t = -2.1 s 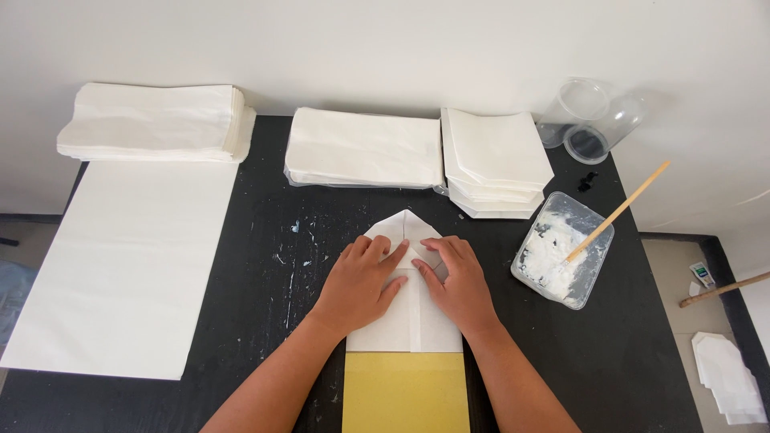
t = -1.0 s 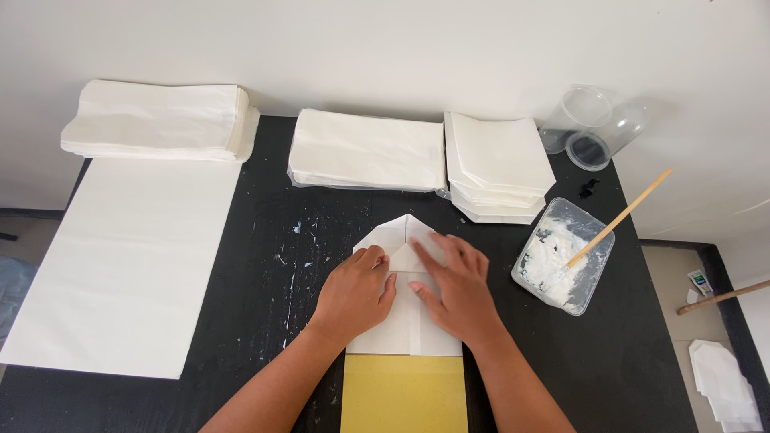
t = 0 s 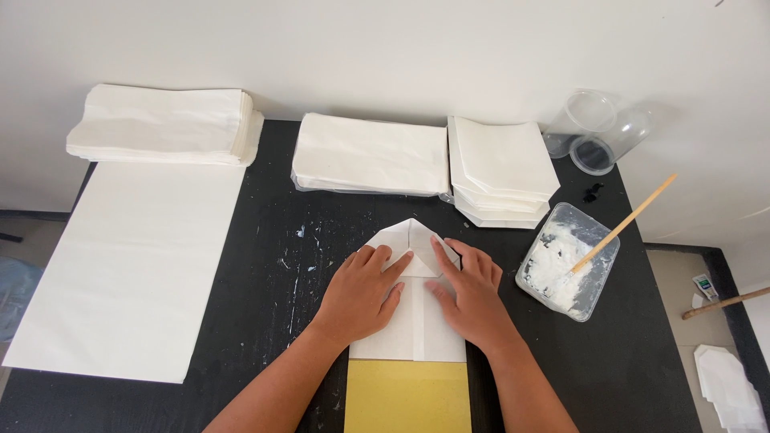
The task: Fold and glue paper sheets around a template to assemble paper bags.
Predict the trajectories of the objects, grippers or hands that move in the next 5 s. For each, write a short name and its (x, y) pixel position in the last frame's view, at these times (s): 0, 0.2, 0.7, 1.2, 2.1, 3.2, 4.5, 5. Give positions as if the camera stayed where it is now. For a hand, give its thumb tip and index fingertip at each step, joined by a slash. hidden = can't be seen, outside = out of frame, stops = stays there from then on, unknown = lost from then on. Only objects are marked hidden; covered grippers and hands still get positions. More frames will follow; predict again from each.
left hand: (399, 285)/(407, 262) (398, 278)/(395, 261) (397, 277)/(394, 265) (385, 282)/(384, 273) (382, 281)/(383, 280) (388, 287)/(392, 272) (400, 294)/(402, 262) (394, 284)/(387, 272)
right hand: (432, 281)/(430, 241) (455, 272)/(441, 232) (412, 285)/(410, 255) (420, 286)/(419, 257) (410, 279)/(409, 252) (407, 296)/(402, 275) (423, 280)/(426, 255) (409, 292)/(407, 265)

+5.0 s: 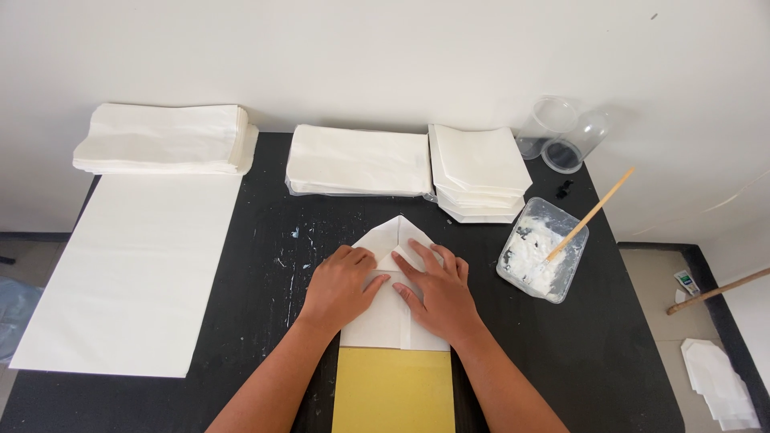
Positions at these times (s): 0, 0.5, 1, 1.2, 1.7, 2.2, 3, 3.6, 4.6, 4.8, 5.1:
wooden glue stick: (590, 215) (590, 215) (590, 215) (590, 215) (593, 214) (637, 209) (690, 235) (637, 241) (490, 253) (485, 252) (478, 253)
left hand: (382, 277)/(375, 267) (374, 273)/(381, 256) (382, 273)/(383, 253) (377, 274)/(379, 251) (381, 275)/(381, 251) (379, 274)/(380, 250) (383, 276)/(374, 233) (384, 294)/(375, 237) (427, 310)/(417, 259) stops
right hand: (396, 283)/(393, 260) (405, 274)/(403, 255) (598, 229)/(619, 211) (585, 232)/(589, 216) (585, 226)/(583, 212) (596, 231)/(610, 222) (640, 236)/(693, 239) (619, 244)/(626, 235) (468, 241)/(468, 237) (443, 241)/(458, 237) (430, 245)/(446, 237)

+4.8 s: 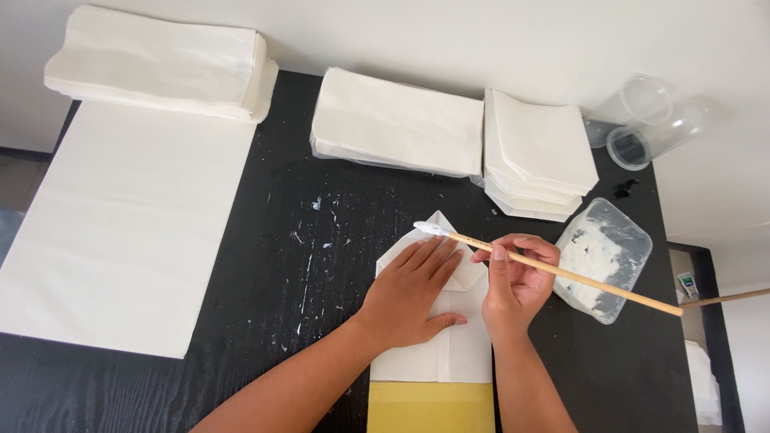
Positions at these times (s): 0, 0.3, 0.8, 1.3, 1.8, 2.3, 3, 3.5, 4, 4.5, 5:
wooden glue stick: (549, 268) (539, 268) (530, 268) (536, 273) (540, 281) (535, 279) (535, 247) (542, 246) (555, 241) (566, 250) (562, 250)
right hand: (502, 248)/(521, 245) (486, 250)/(508, 245) (476, 249)/(497, 244) (480, 251)/(502, 245) (481, 255)/(506, 247) (474, 258)/(499, 249) (485, 234)/(503, 233) (491, 228)/(510, 232) (510, 220)/(523, 226) (520, 225)/(534, 232) (514, 227)/(528, 234)

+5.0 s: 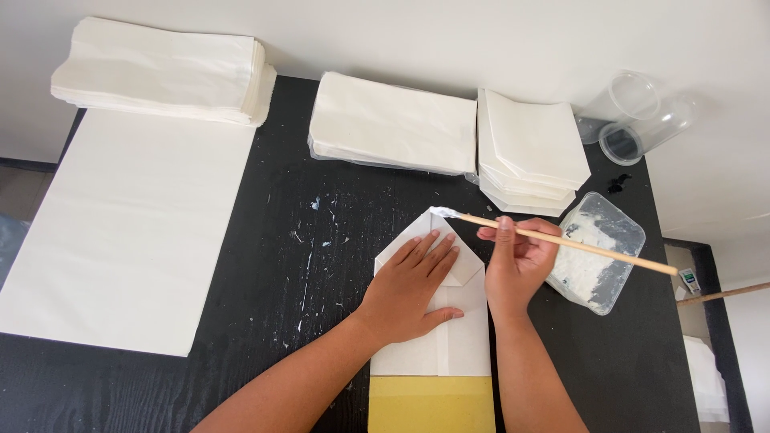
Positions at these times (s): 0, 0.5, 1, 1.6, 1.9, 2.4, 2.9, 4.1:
wooden glue stick: (553, 239) (556, 247) (552, 251) (545, 250) (540, 244) (554, 247) (555, 251) (538, 255)
left hand: (467, 314)/(457, 252) (466, 314)/(456, 252) (467, 313)/(457, 251) (465, 313)/(458, 251) (467, 314)/(457, 252) (462, 312)/(458, 255) (415, 258)/(414, 200) (451, 209)/(453, 167)
right hand: (508, 220)/(522, 226) (516, 225)/(533, 228) (505, 229)/(524, 224) (495, 237)/(516, 230) (492, 229)/(510, 224) (512, 225)/(530, 224) (529, 227)/(537, 227) (531, 235)/(523, 213)

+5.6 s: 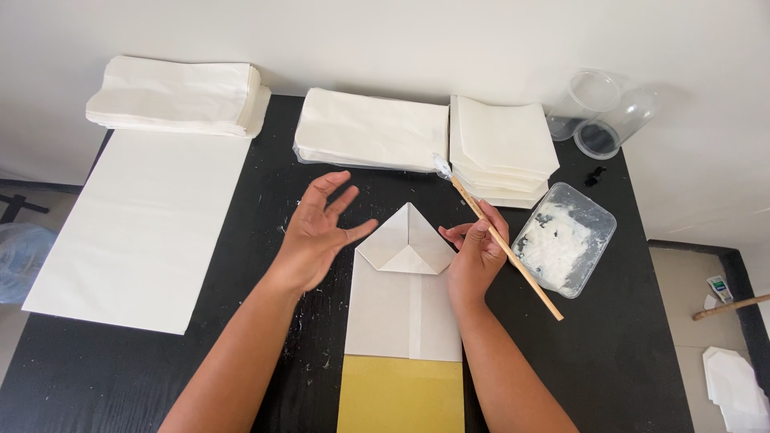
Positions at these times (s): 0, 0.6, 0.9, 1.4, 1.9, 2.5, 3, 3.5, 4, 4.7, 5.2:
wooden glue stick: (498, 238) (494, 237) (497, 237) (490, 229) (526, 219) (521, 210) (514, 211) (524, 210) stops
partly folded white paper bag: (405, 286) (405, 286) (405, 286) (400, 289) (398, 289) (397, 292) (398, 293) (397, 300) stops
left hand: (348, 242)/(344, 177) (344, 236)/(284, 149) (330, 211)/(275, 138) (414, 254)/(389, 192) (412, 260)/(389, 189) (407, 256)/(397, 183) (403, 256)/(401, 187) (407, 265)/(409, 193) stops
right hand: (486, 221)/(479, 206) (483, 222)/(478, 206) (485, 222)/(480, 207) (481, 220)/(476, 205) (515, 211)/(500, 213) (510, 205)/(499, 205) (506, 205)/(496, 202) (504, 205)/(505, 199) (491, 203)/(495, 196) stops

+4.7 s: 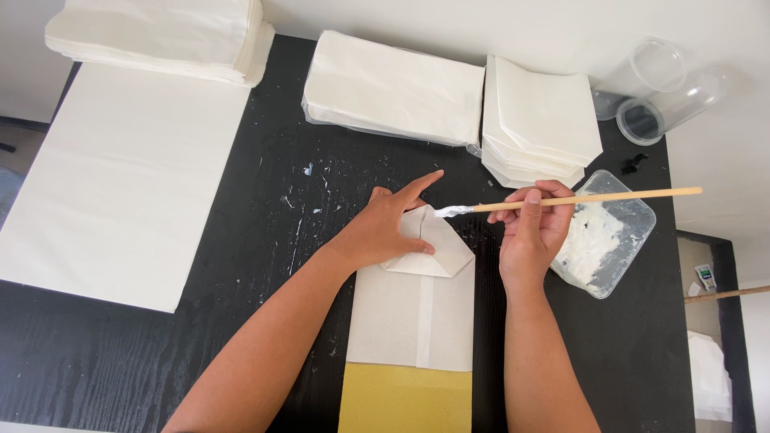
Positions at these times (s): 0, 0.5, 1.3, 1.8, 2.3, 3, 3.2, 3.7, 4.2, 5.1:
wooden glue stick: (568, 200) (570, 200) (571, 200) (575, 198) (582, 200) (566, 196) (558, 192) (558, 189) (575, 190) (580, 216)

